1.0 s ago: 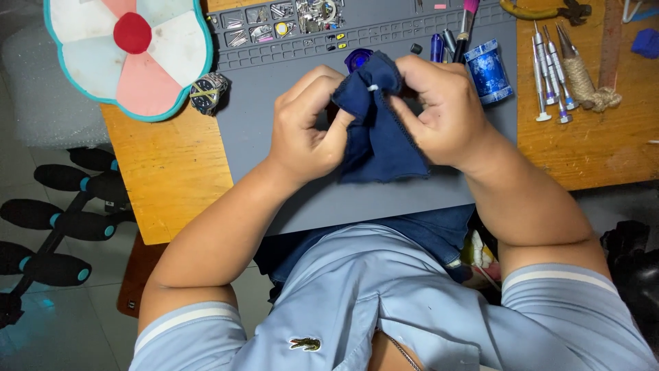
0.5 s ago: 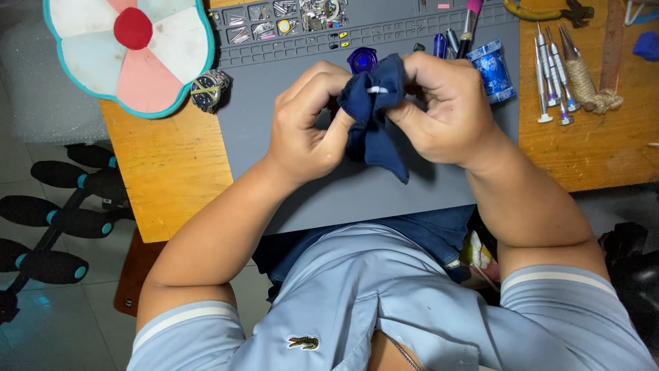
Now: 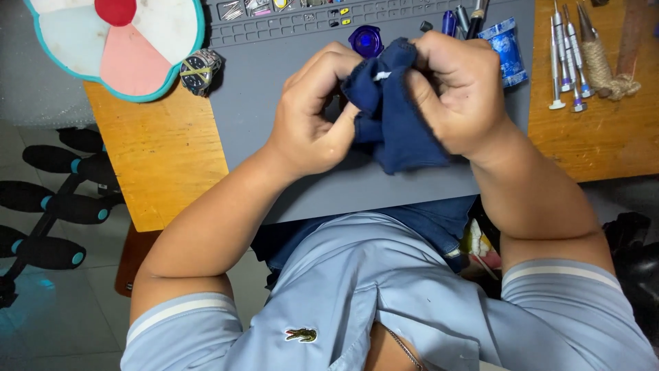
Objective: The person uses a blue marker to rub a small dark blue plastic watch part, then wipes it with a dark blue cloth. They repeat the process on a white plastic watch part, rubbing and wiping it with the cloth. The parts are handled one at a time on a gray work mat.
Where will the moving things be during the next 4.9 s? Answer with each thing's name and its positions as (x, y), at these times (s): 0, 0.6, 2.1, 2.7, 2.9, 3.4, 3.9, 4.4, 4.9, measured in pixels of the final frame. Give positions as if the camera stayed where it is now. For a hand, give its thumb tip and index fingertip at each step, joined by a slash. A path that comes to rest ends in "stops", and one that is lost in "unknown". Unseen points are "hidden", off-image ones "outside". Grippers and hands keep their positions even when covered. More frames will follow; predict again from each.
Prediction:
dark blue cloth: (393, 108) (376, 96) (377, 96) (378, 83) (401, 86) (384, 97) (388, 109) stops
white plastic watch part: (382, 76) (367, 67) (369, 67) (374, 55) (385, 58) (374, 66) (375, 74) (380, 83) (386, 86)
left hand: (364, 87)/(362, 86) (348, 73)/(356, 74) (356, 77)/(346, 77) (356, 75)/(351, 82) (367, 88)/(361, 95) (362, 91)/(356, 87) (353, 82)/(359, 81) (356, 93)/(365, 78) (359, 87)/(368, 71)
right hand: (400, 71)/(403, 80) (383, 72)/(384, 66) (387, 70)/(390, 70) (392, 66)/(387, 54) (401, 52)/(396, 54) (398, 71)/(392, 61) (381, 73)/(402, 91) (384, 84)/(397, 94) (380, 110)/(390, 102)

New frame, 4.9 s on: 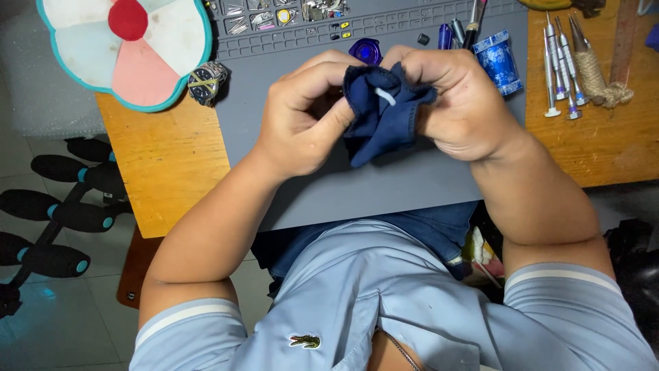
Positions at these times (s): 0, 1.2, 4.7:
dark blue cloth: (384, 115) (387, 113) (400, 105)
left hand: (360, 97)/(368, 82) (364, 97)/(354, 99) (322, 41)/(355, 71)
right hand: (380, 118)/(390, 110) (376, 98)/(388, 82) (406, 112)/(424, 98)

